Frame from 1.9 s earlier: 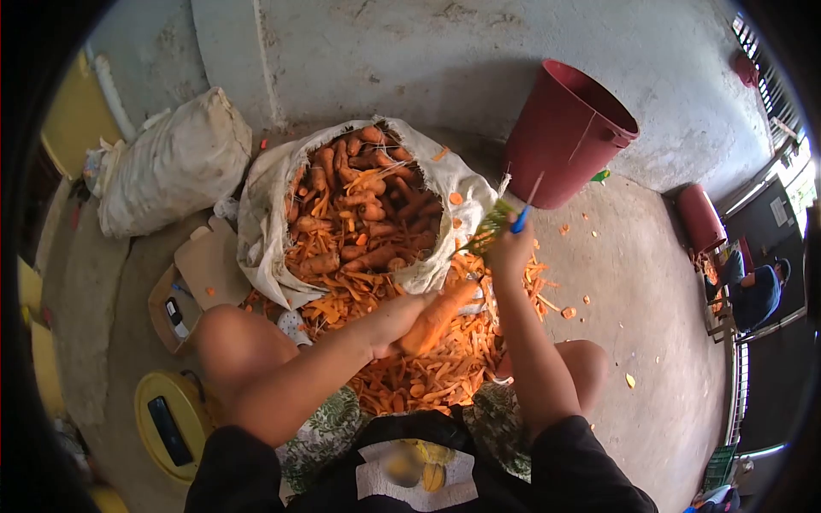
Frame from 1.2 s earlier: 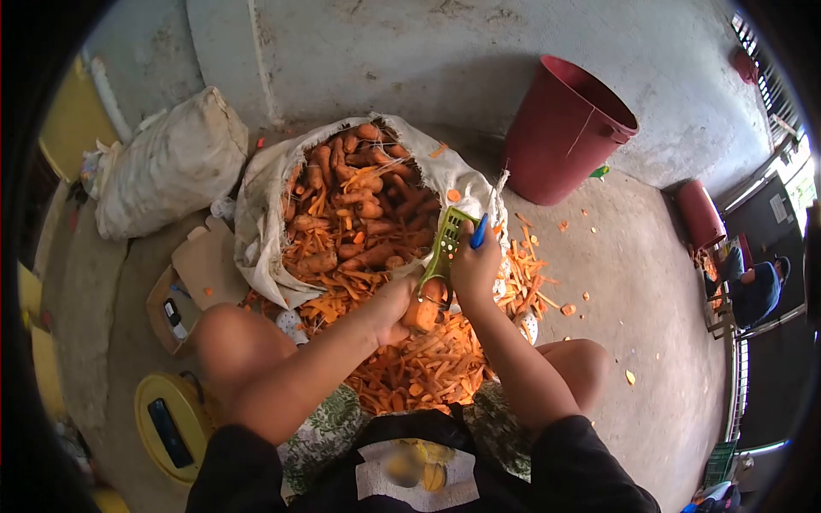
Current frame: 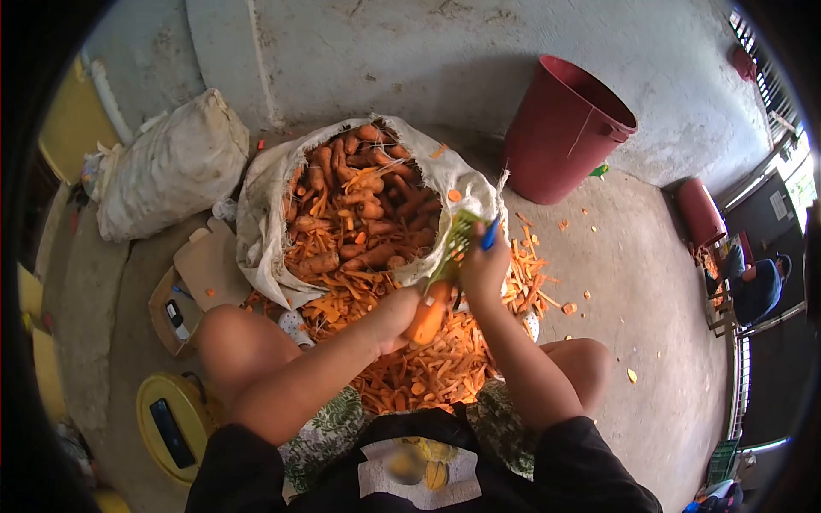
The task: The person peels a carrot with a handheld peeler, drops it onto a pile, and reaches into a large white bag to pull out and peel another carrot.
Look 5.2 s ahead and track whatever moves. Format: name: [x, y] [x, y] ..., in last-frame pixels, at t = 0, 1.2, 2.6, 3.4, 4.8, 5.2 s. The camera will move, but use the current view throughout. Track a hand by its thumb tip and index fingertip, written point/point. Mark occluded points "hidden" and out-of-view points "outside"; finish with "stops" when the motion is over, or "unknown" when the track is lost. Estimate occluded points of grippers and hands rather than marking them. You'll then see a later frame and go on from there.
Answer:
green peeler: [453, 246] [472, 312] [466, 319] [468, 322] [561, 209] [611, 162]
blue-handled knife: [494, 224] [465, 271] [454, 277] [460, 287] [575, 207] [653, 132]
slender carrot: [431, 310] [432, 269] [433, 275] [437, 279] [538, 187] hidden
left hand: [432, 279]/[451, 299] [436, 288]/[436, 263] [439, 297]/[436, 267] [436, 300]/[439, 266] [399, 315]/[394, 290] [397, 300]/[384, 288]
right hand: [478, 223]/[473, 232] [467, 286]/[472, 287] [465, 291]/[466, 281] [464, 296]/[463, 288] [555, 192]/[545, 188] [629, 134]/[615, 134]

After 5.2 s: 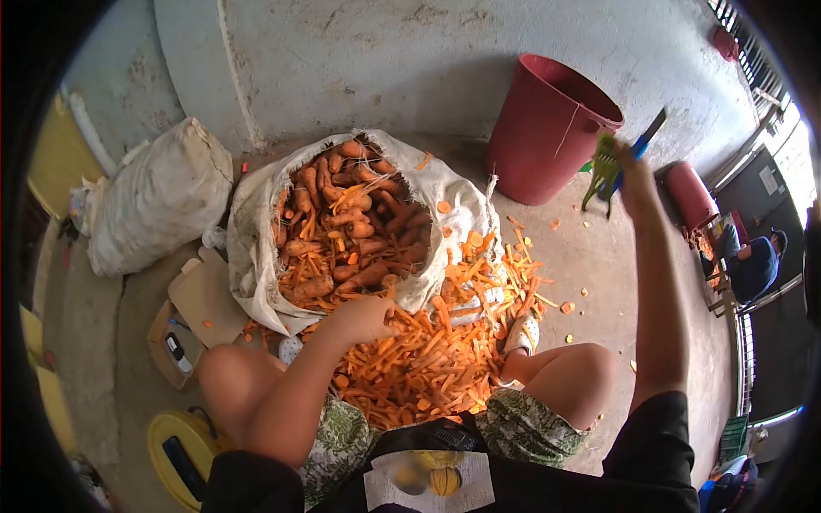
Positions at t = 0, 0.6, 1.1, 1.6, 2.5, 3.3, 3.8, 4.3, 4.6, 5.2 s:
green peeler: [603, 171] [532, 262] [542, 269] [542, 262] [455, 287] [451, 288] [505, 256] [454, 293] [452, 291] [473, 272]
blue-handled knife: [645, 137] [541, 244] [547, 248] [550, 242] [506, 245] [489, 253] [539, 243] [489, 260] [483, 252] [516, 245]
thick tapered carrot: [391, 281] [391, 281] [399, 274] [380, 212] [442, 327] [442, 338] [453, 337] [444, 337] [447, 336] [440, 328]
left hand: [395, 329]/[381, 318] [357, 293]/[350, 295] [394, 284]/[392, 268] [376, 211]/[378, 217] [435, 292]/[462, 296] [438, 302]/[457, 304] [442, 312]/[458, 323] [439, 302]/[455, 307] [444, 304]/[460, 310] [430, 303]/[450, 309]
right hand: [621, 141]/[606, 141] [534, 244]/[535, 241] [540, 252]/[543, 253] [543, 244]/[546, 244] [478, 252]/[471, 267] [472, 254]/[470, 270] [525, 243]/[518, 253] [474, 261]/[472, 275] [471, 260]/[469, 274] [491, 245]/[483, 260]

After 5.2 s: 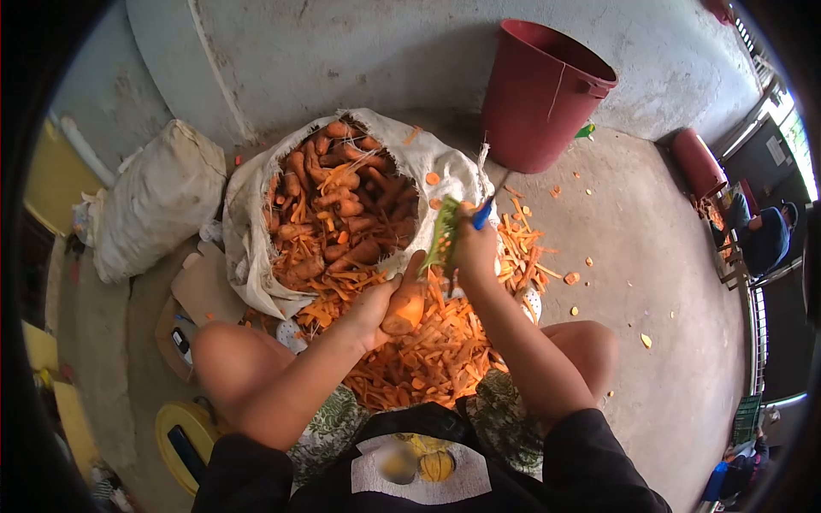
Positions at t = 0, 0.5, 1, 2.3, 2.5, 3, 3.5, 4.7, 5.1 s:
green peeler: [443, 237] [432, 252] [428, 260] [419, 267] [416, 271] [458, 222] [408, 264] [480, 213] [405, 259]
blue-handled knife: [489, 205] [470, 220] [475, 216] [461, 220] [457, 224] [510, 192] [440, 221] [514, 198] [453, 211]
thick tapered carrot: [407, 299] [415, 317] [406, 306] [410, 310] [413, 312] [404, 297] [406, 307] [432, 328] [406, 310]
left hand: [397, 273]/[420, 279] [411, 286]/[432, 300] [407, 272]/[426, 281] [406, 273]/[425, 281] [410, 277]/[430, 286] [403, 270]/[422, 285] [398, 271]/[418, 281] [416, 298]/[432, 312] [396, 276]/[415, 282]
right hand: [460, 207]/[453, 224] [458, 221]/[455, 233] [451, 223]/[442, 241] [435, 227]/[432, 245] [433, 230]/[432, 248] [484, 191]/[475, 210] [423, 225]/[426, 242] [505, 192]/[501, 203] [423, 216]/[420, 234]

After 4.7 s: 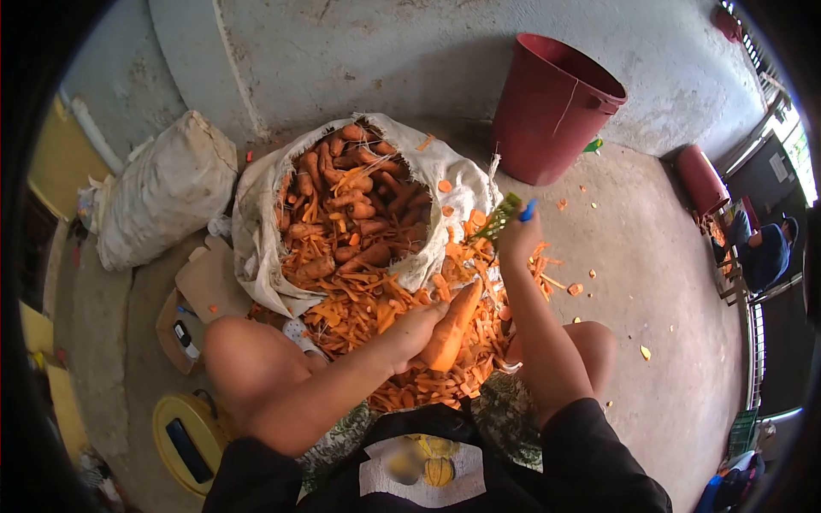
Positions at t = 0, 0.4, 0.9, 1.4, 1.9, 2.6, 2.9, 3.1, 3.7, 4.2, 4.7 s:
green peeler: [498, 221] [430, 260] [428, 272] [436, 263] [493, 225] [426, 262] [490, 224] [476, 227] [431, 269] [446, 249] [436, 260]
blue-handled knife: [530, 208] [478, 217] [470, 238] [482, 224] [541, 210] [469, 218] [522, 209] [527, 201] [477, 233] [485, 223] [485, 220]
thick tapered carrot: [450, 328] [426, 309] [425, 316] [423, 294] [403, 278] [422, 305] [442, 324] [419, 297] [421, 311] stops
left hand: [437, 298]/[451, 312] [418, 277]/[436, 283] [417, 279]/[436, 283] [414, 267]/[436, 268] [394, 259]/[412, 255] [409, 274]/[429, 274] [430, 286]/[449, 305] [411, 272]/[434, 281] [419, 268]/[440, 275] [424, 279]/[443, 294] [423, 270]/[442, 281]
right hand: [523, 201]/[517, 212] [450, 220]/[445, 237] [447, 236]/[450, 253] [456, 225]/[457, 242] [517, 208]/[504, 220] [445, 224]/[444, 245] [513, 202]/[509, 216] [502, 201]/[490, 219] [448, 234]/[447, 251] [471, 218]/[471, 227] [453, 224]/[453, 242]

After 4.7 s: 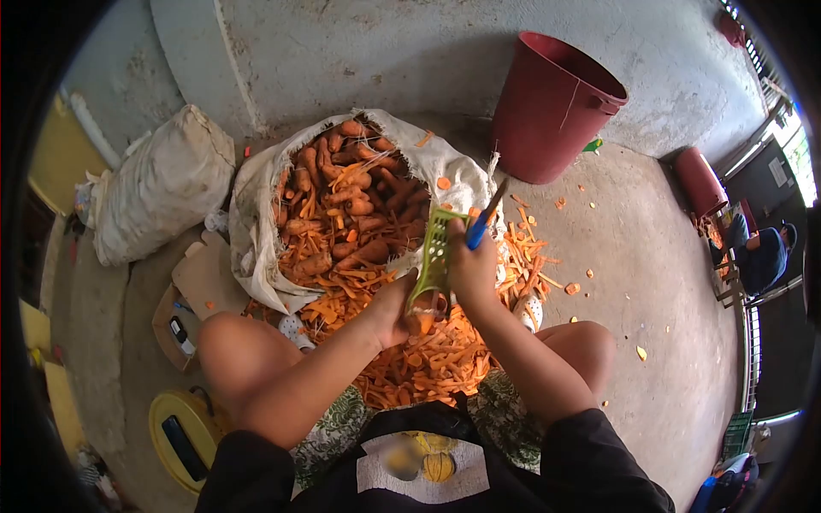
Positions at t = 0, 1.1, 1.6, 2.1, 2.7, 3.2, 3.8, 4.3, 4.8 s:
green peeler: [435, 258] [471, 228] [431, 265] [501, 214] [435, 260] [461, 255] [454, 298] [445, 316] [434, 282]
blue-handled knife: [485, 218] [507, 211] [478, 230] [543, 196] [472, 229] [472, 222] [436, 260] [453, 310] [449, 221]
thick tapered carrot: [425, 312] [433, 316] [419, 313] [436, 320] [422, 317] [409, 264] [407, 272] [422, 288] [411, 258]
left hand: [422, 268]/[441, 279] [426, 286]/[443, 303] [411, 270]/[437, 281] [434, 292]/[451, 306] [422, 278]/[441, 290] [425, 282]/[417, 263] [415, 286]/[405, 265] [438, 303]/[440, 274] [406, 280]/[399, 253]
right hand: [453, 222]/[452, 240] [492, 206]/[488, 220] [452, 229]/[453, 244] [523, 195]/[515, 211] [461, 227]/[460, 240] [458, 223]/[454, 226] [443, 273]/[448, 271] [413, 286]/[411, 275] [434, 238]/[431, 243]

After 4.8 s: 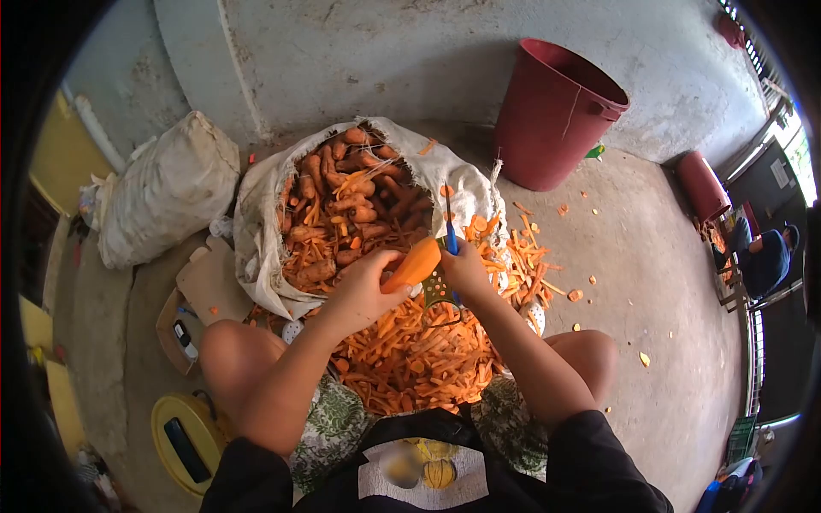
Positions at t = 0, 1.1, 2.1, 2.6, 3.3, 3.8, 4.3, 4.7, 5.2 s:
green peeler: [436, 289] [454, 319] [429, 326] [590, 136] [496, 264] [502, 260] [496, 265] [507, 264] [505, 253]
blue-handled knife: [450, 228] [438, 272] [447, 271] [610, 114] [505, 230] [492, 235] [489, 249] [501, 247] [499, 234]
thick tapered carrot: [413, 265] [413, 270] [408, 302] [567, 106] hidden hidden hidden hidden hidden
stout blunt carrot: hidden hidden hidden hidden hidden hidden hidden [414, 241] [375, 184]
left hand: [408, 287]/[401, 260] [424, 296]/[423, 270] [401, 322]/[395, 295] [380, 308]/[372, 280] [364, 299]/[351, 307] [360, 264]/[355, 263] [405, 258]/[409, 253] [406, 254]/[409, 250] [369, 186]/[370, 167]
right hand: [436, 245]/[433, 251] [451, 285]/[454, 277] [423, 294]/[417, 296] [589, 107]/[575, 108] [495, 241]/[498, 236] [499, 245]/[503, 242] [498, 255]/[495, 252] [508, 255]/[507, 253] [507, 244]/[509, 241]

